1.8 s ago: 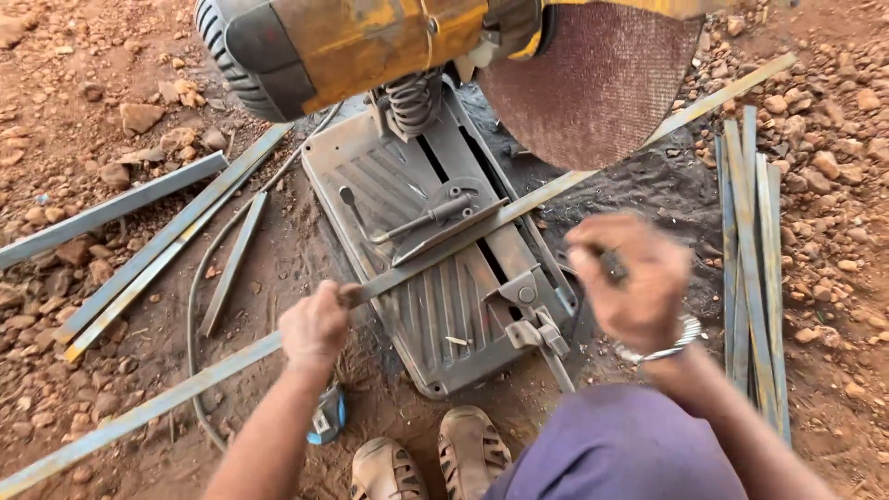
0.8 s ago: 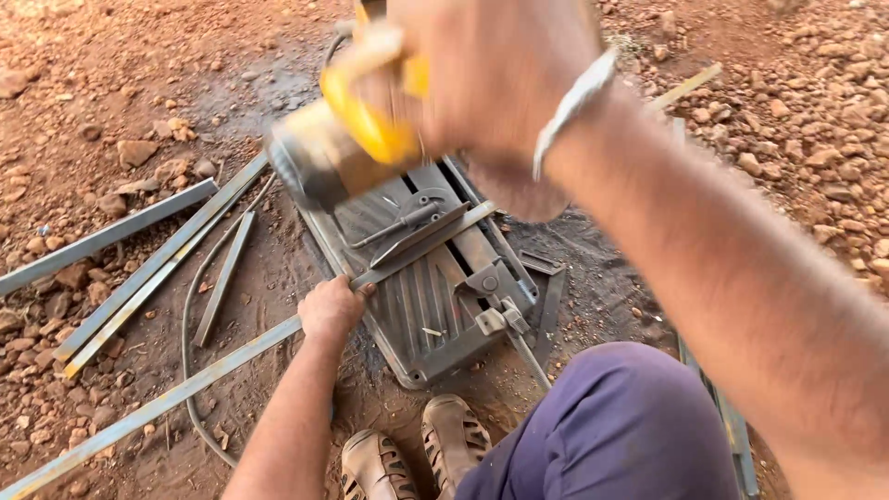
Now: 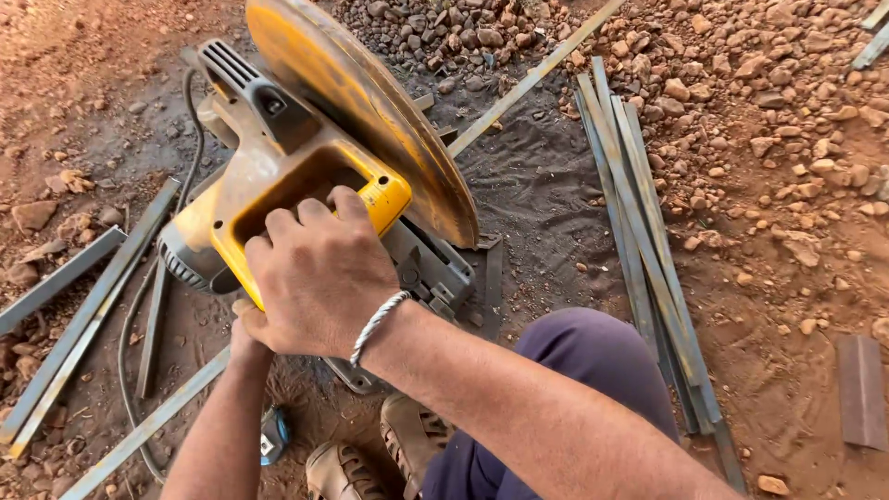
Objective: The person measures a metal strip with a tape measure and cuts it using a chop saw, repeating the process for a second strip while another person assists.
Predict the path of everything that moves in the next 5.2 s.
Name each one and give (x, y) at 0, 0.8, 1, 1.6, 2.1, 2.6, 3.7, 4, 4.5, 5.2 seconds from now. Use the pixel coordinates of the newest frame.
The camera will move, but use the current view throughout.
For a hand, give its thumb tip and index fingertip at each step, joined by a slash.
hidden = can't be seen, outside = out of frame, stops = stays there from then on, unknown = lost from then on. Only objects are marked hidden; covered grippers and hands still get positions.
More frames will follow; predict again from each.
long metal strip: (215, 367) (220, 368) (217, 370) (220, 364) (220, 359) (214, 365) (215, 366) (212, 362) (210, 365) (190, 383)
left hand: (276, 298)/(289, 293) (288, 309)/(283, 307) (286, 307)/(283, 306) (284, 310)/(279, 307) (286, 307)/(282, 304) (280, 303)/(274, 302) (278, 313)/(269, 314) (277, 314)/(266, 311) (285, 313)/(277, 307) (278, 317)/(269, 308)
right hand: (253, 314)/(283, 267) (257, 313)/(288, 268) (258, 314)/(290, 272) (260, 307)/(297, 271) (250, 294)/(290, 262) (265, 305)/(293, 266) (273, 296)/(295, 276) (266, 299)/(295, 279) (270, 305)/(300, 283) (265, 299)/(297, 278)

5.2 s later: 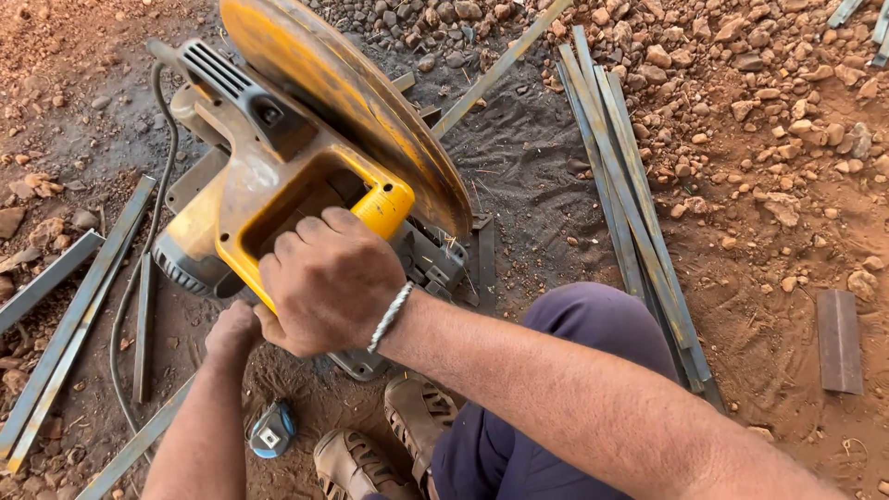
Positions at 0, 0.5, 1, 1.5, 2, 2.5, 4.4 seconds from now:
yellow chop saw: (314, 158) (317, 158) (314, 160) (309, 160) (317, 161) (323, 161) (266, 147)
long metal strip: (189, 392) (201, 375) (192, 381) (200, 374) (194, 380) (202, 380) (258, 368)
short cut metal strip: hidden hidden hidden hidden hidden (498, 74) (474, 118)
left hand: (273, 317)/(263, 309) (271, 316)/(259, 312) (269, 310)/(264, 304) (272, 313)/(266, 310) (270, 311)/(265, 305) (276, 307)/(268, 306) outside
right hand: (266, 307)/(298, 283) (267, 301)/(298, 280) (266, 304)/(296, 280) (261, 302)/(291, 278) (266, 305)/(296, 281) (272, 306)/(299, 280) (511, 53)/(544, 31)

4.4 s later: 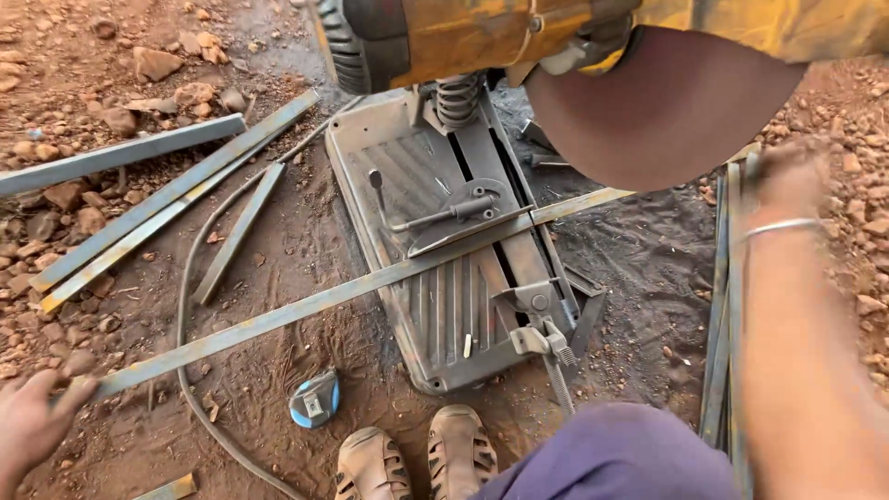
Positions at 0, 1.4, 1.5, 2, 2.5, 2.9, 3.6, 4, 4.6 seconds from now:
long metal strip: (326, 299) (351, 298) (359, 295) (395, 298) (417, 296) stops
short cut metal strip: (639, 187) (729, 259) stops
blue tape measure: (315, 399) (315, 399) (315, 399) (315, 399) (323, 379) (370, 410) (353, 401) (291, 411) (294, 342)
small white chalk piece: (468, 344) (468, 344) (468, 344) (460, 357) (452, 369) hidden hidden hidden hidden
left hand: (103, 369)/(71, 380) (265, 331)/(236, 323) (170, 364)/(135, 366) (318, 326)/(284, 348) (337, 409)/(327, 351) (370, 406)/(382, 392) (367, 419)/(362, 381) (300, 416)/(307, 377) (317, 346)/(311, 325)
right hand: (733, 160)/(766, 156) (622, 362)/(625, 339) (568, 367)/(563, 341) (480, 359)/(461, 344) (458, 367)/(446, 360) (423, 405)/(419, 405) (552, 327)/(539, 322) (776, 255)/(769, 248) (621, 198)/(613, 205)

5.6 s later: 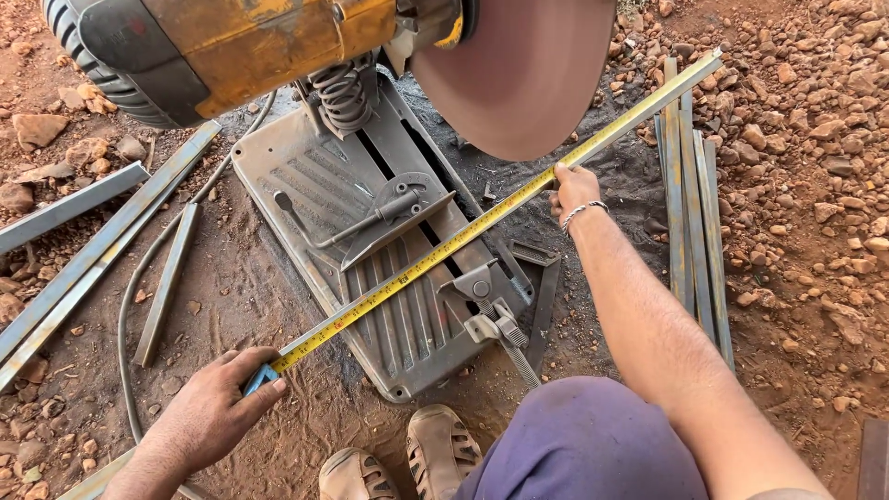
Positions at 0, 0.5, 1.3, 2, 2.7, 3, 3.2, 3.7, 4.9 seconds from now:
left hand: (283, 385)/(271, 361) (278, 386)/(265, 359) (271, 376)/(257, 350) stops
right hand: (560, 164)/(554, 174) (554, 166)/(549, 176) (468, 239)/(461, 228) (452, 242)/(448, 234) stops

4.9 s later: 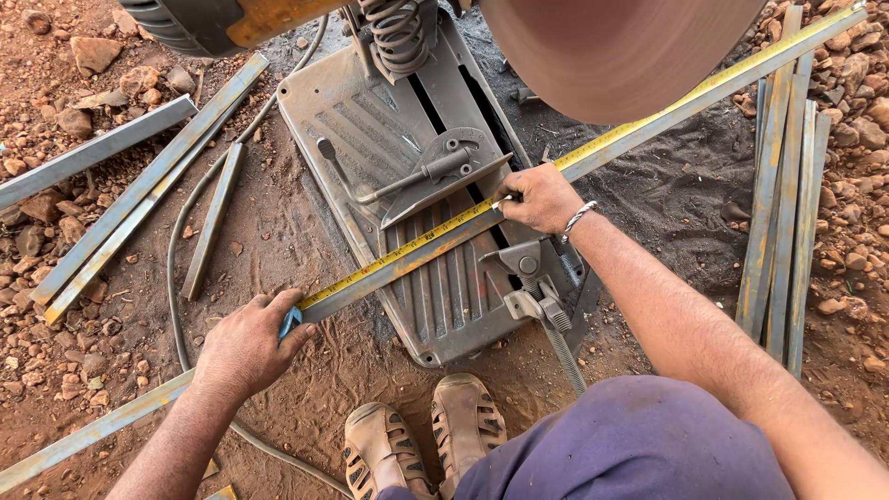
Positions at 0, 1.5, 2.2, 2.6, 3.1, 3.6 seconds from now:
blue tape measure: (289, 321) (287, 316) (279, 332) (311, 395) (322, 410) (346, 407)
small white chalk piece: (500, 203) (499, 209) (546, 158) (676, 145) (611, 169) (401, 382)
left hand: (312, 330)/(295, 296) (308, 323)/(291, 292) (305, 340)/(303, 310) (327, 399)/(347, 361) (334, 410)/(350, 374) (363, 415)/(364, 381)
right hand: (501, 205)/(500, 200) (501, 208)/(501, 202) (554, 165)/(552, 161) (682, 151)/(687, 144) (622, 181)/(623, 172) (410, 383)/(404, 369)

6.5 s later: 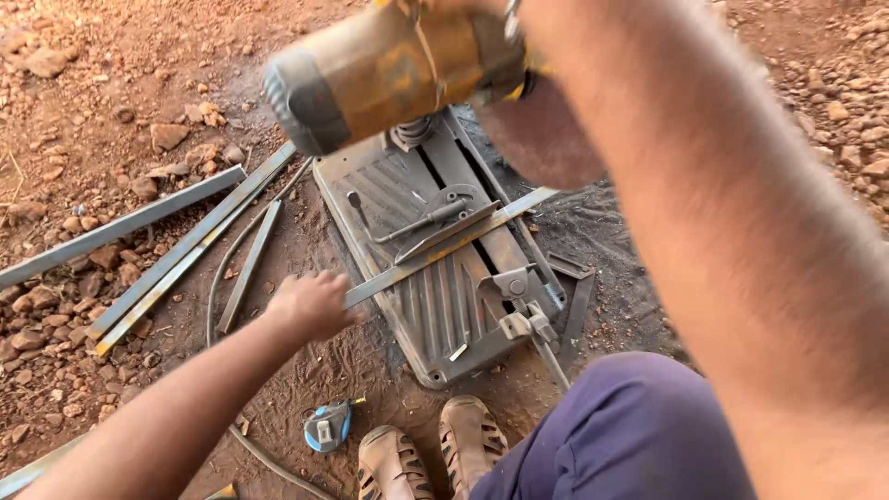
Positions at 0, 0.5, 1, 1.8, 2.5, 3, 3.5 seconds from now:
yellow chop saw: hidden (492, 134) (483, 142) (492, 148) (492, 151) (487, 141) (484, 150)
long metal strip: (382, 282) (305, 302) (285, 306) (302, 302) stops
left hand: (364, 314)/(340, 289) (385, 275)/(369, 265) (361, 269)/(350, 261) (370, 274)/(359, 269) (365, 270)/(356, 268) (366, 280)/(355, 273) (367, 270)/(362, 268)

